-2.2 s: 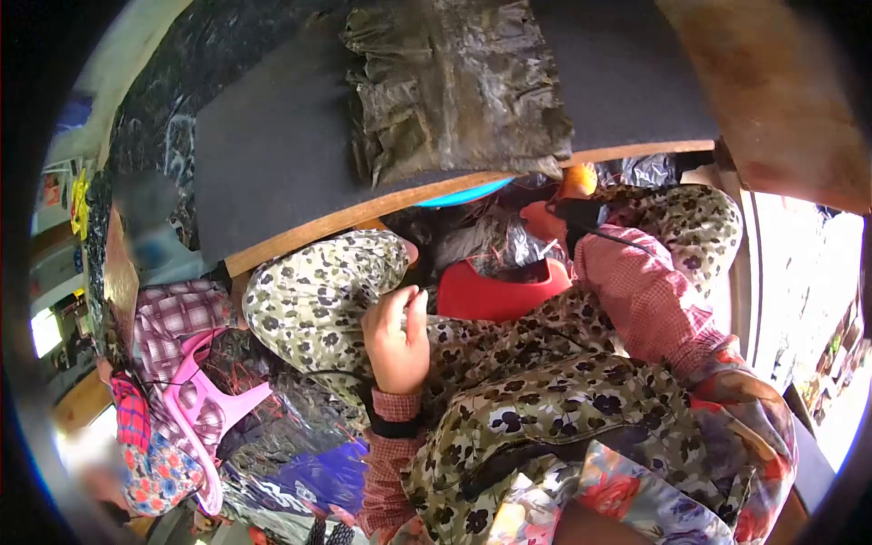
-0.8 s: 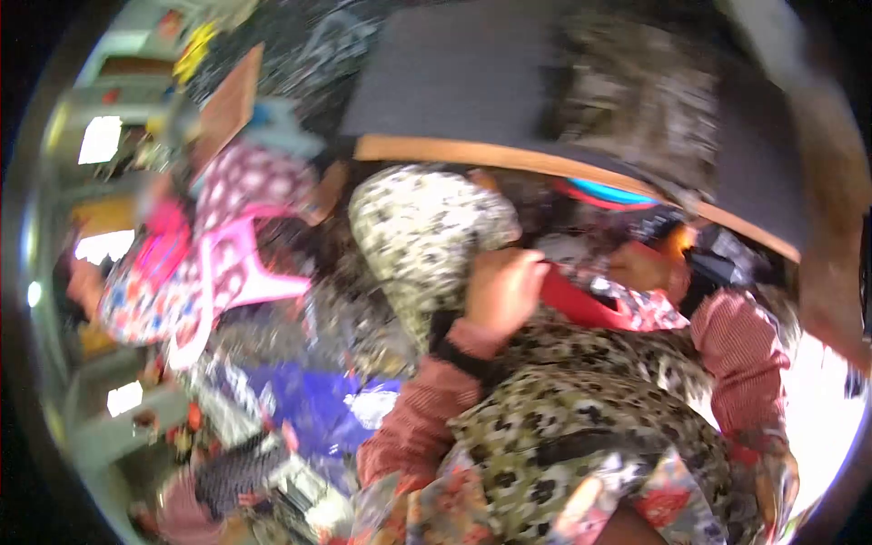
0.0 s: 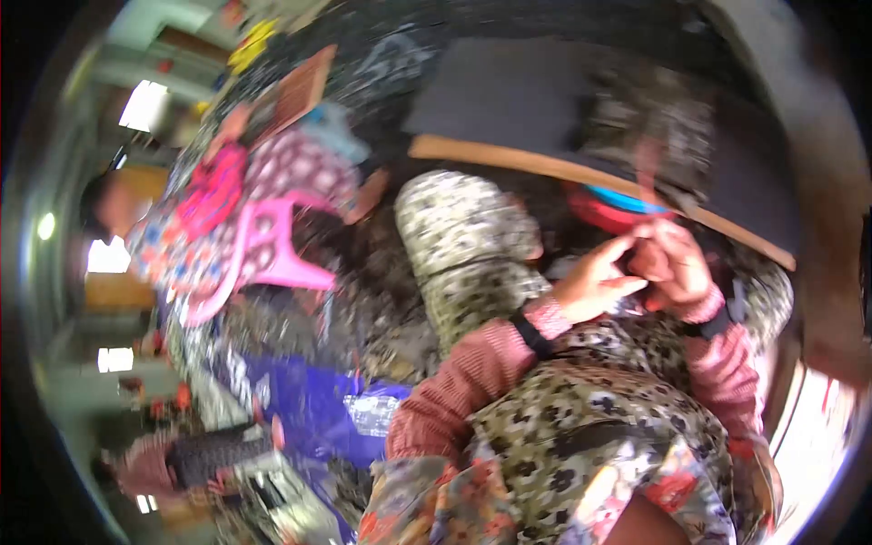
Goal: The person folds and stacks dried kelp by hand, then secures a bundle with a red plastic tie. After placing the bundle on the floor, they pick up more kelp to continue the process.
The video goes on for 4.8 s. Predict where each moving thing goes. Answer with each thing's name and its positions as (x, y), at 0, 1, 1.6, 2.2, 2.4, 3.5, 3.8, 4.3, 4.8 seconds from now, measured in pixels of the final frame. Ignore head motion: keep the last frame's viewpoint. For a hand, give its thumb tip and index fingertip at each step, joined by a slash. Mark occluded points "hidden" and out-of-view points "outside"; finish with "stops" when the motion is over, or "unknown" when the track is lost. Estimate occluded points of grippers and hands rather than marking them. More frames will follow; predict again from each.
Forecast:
red plastic tie: (649, 184) (714, 210) (707, 179) (673, 196) (679, 196) (706, 197) (699, 209) (693, 208) (686, 208)
left hand: (637, 280)/(637, 241) (569, 182)/(565, 171) (592, 145)/(590, 138) (572, 153)/(562, 153) (582, 157)/(571, 153) (604, 165)/(598, 146) (593, 165)/(591, 149) (602, 163)/(602, 146) (655, 193)/(673, 164)
right hand: (663, 227)/(641, 229) (703, 222)/(688, 219) (709, 202)/(705, 191) (678, 201)/(688, 189) (676, 215)/(694, 205) (715, 207)/(723, 204) (713, 203)/(717, 209) (705, 206)/(709, 209) (703, 208)/(708, 214)

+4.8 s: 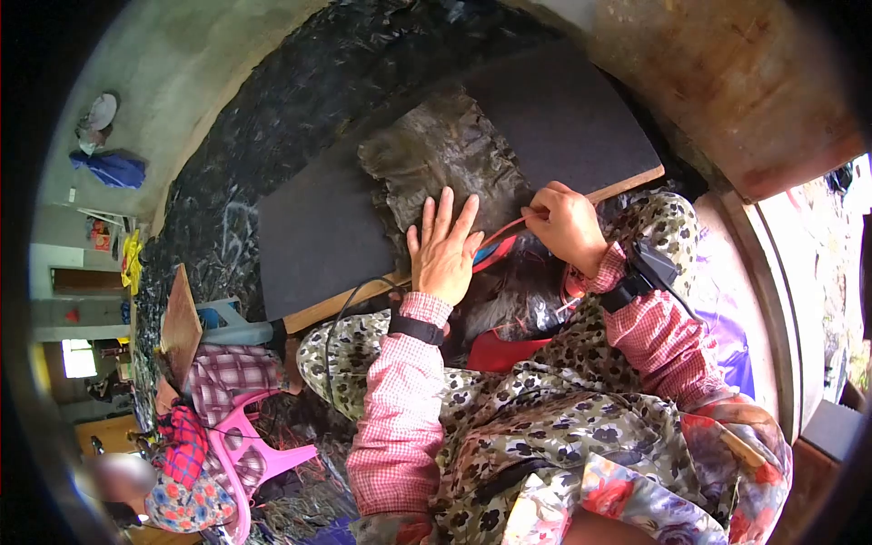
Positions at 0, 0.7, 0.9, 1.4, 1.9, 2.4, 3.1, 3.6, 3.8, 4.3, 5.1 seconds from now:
red plastic tie: (511, 226) (529, 231) (507, 253) (479, 248) (399, 271) (393, 236) (535, 159) (381, 222) (366, 218) stops
left hand: (474, 236)/(472, 197) (465, 268)/(481, 269) (454, 281)/(463, 284) (416, 271)/(412, 273) (386, 260)/(383, 258) (386, 227)/(385, 223) (376, 207)/(376, 206) (374, 178)/(363, 160) (514, 235)/(515, 188) (502, 222)/(506, 187) (467, 236)/(466, 212)
right hand: (526, 213)/(537, 210) (567, 177)/(542, 213) (555, 200)/(544, 229) (540, 220)/(539, 219) (547, 206)/(544, 198) (548, 173)/(545, 167) (544, 141)/(544, 136) (536, 130)/(536, 127) (535, 132)/(533, 128) (518, 147)/(517, 146) (526, 116)/(520, 119)

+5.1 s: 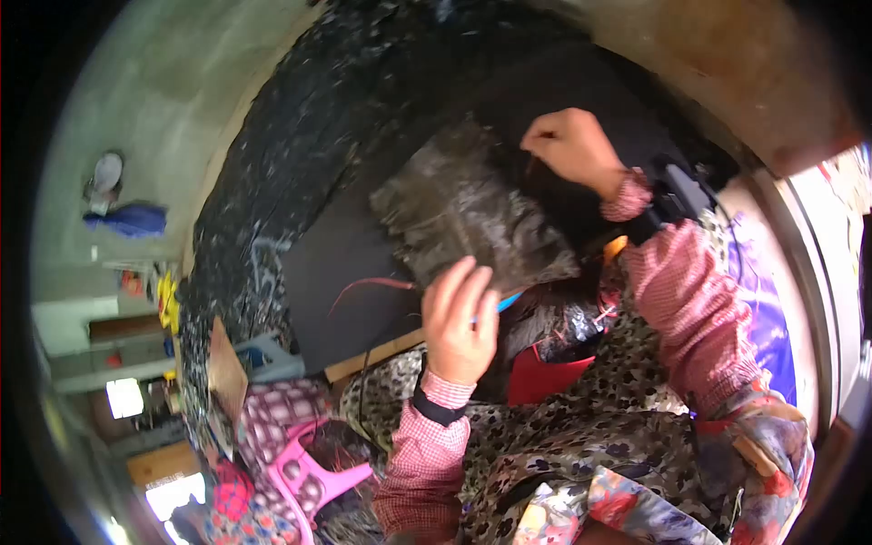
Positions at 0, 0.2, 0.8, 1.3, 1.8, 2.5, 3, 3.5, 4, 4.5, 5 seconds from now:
red plastic tie: (381, 282) (393, 285) (376, 244) (391, 249) (378, 252) (427, 190) (464, 147) (498, 146) (393, 245) (382, 250) (380, 225)
left hand: (484, 294)/(479, 270) (395, 298)/(390, 282) (377, 269)/(380, 248) (373, 257)/(377, 253) (362, 241)/(365, 236) (471, 199)/(479, 197) (438, 194)/(441, 183) (363, 260)/(365, 257) (383, 229)/(377, 229) (354, 208)/(355, 210) (363, 173)/(365, 175)
right hand: (532, 142)/(526, 144) (540, 143)/(528, 140) (538, 146)/(524, 142) (540, 142)/(524, 138) (522, 135)/(498, 121) (468, 179)/(446, 154) (492, 156)/(489, 154) (477, 110)/(473, 115) (396, 247)/(400, 247) (388, 221)/(397, 225) (385, 245)/(392, 250)

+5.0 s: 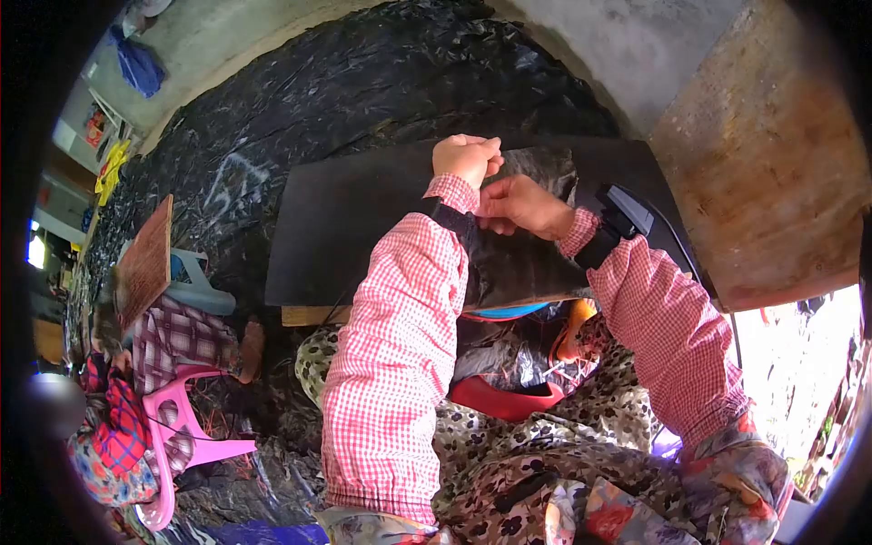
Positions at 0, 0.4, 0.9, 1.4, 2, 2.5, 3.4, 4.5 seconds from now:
red plastic tie: (475, 190) (483, 172) (470, 202) (488, 217) (499, 198) (476, 221) (484, 212) (516, 221)
left hand: (490, 138)/(485, 141) (481, 220)/(479, 203) (465, 206)/(473, 209) (454, 218)/(453, 220) (456, 215)/(451, 217) (470, 206)/(469, 208) (478, 214)/(480, 211) (463, 240)/(451, 232)
right hand: (476, 209)/(473, 217) (474, 193)/(470, 201) (471, 203)/(477, 195) (504, 213)/(505, 209) (487, 201)/(488, 206) (482, 215)/(483, 219) (490, 211)/(494, 204) (604, 219)/(606, 208)

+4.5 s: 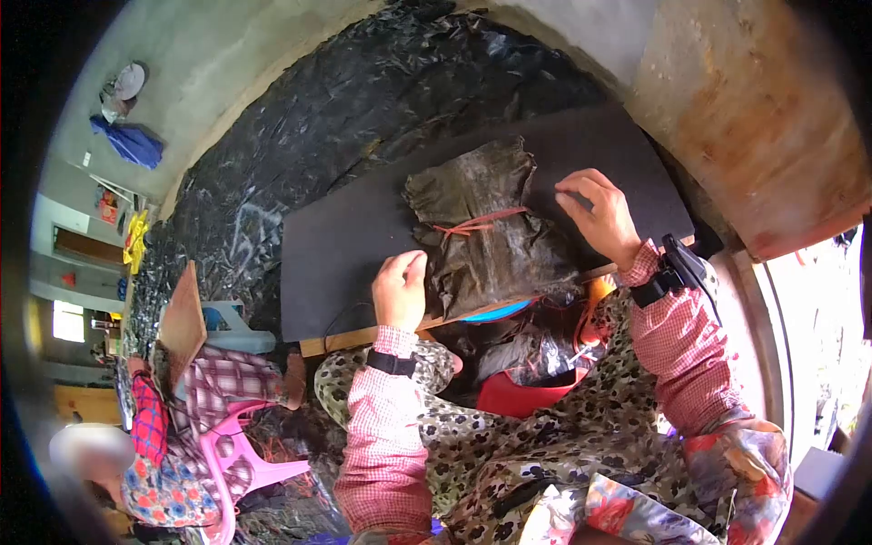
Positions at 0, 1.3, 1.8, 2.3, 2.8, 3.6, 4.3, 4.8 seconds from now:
stack of folded dried kelp: (488, 229) (488, 229) (487, 218) (487, 226) (491, 223) (505, 220) (498, 223) (498, 218)
red plastic tie: (474, 223) (474, 223) (456, 230) (486, 220) (494, 227) (496, 222) (499, 219) (502, 202)
left hand: (425, 256)/(416, 250) (437, 283)/(432, 264) (525, 251)/(516, 219) (462, 253)/(451, 230) (513, 312)/(510, 292) (512, 208)/(507, 175) (470, 273)/(473, 229) (494, 276)/(503, 237)
right hand: (559, 203)/(561, 190) (581, 223)/(576, 210) (539, 213)/(546, 207) (554, 199)/(548, 180) (575, 269)/(564, 260) (564, 259)/(555, 235) (569, 262)/(557, 237) (541, 299)/(529, 270)

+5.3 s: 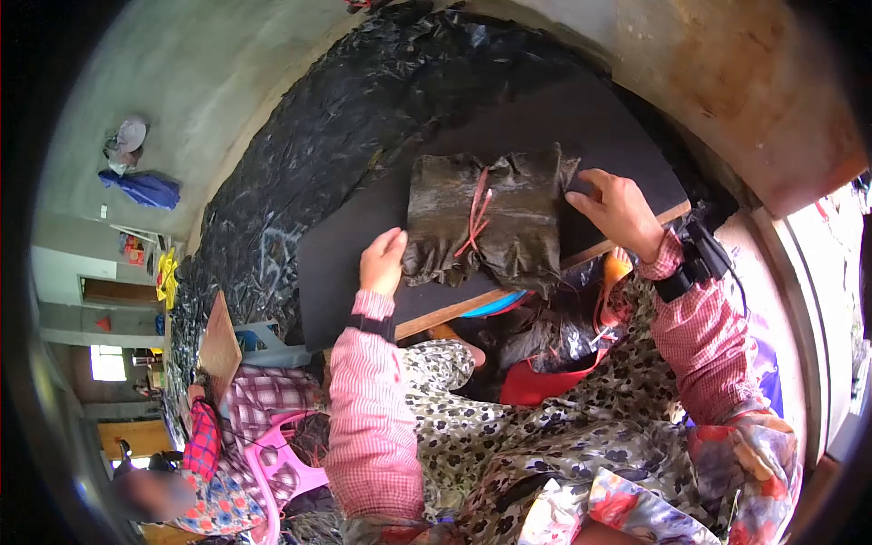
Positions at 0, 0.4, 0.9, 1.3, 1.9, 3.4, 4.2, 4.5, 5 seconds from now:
stack of folded dried kelp: (486, 218) (481, 225) (482, 221) (484, 220) (470, 243) (488, 236) (489, 223) (482, 225) (492, 215)
red plastic tie: (477, 214) (477, 219) (479, 214) (478, 211) (472, 239) (487, 223) (517, 191) stops
left hand: (403, 236)/(395, 228) (369, 268)/(368, 263) (306, 498)/(303, 493) (519, 371)/(526, 358) (505, 281)/(523, 278) (555, 307)/(564, 288) (422, 254)/(422, 250) (423, 241)/(430, 234) (421, 219)/(422, 220)
right hand: (571, 201)/(583, 183) (553, 206)/(553, 158) (563, 197)/(570, 165) (556, 210)/(552, 190) (534, 236)/(548, 229) (593, 208)/(582, 208) (441, 236)/(446, 233) (434, 233)/(439, 228) (444, 249)/(446, 244)

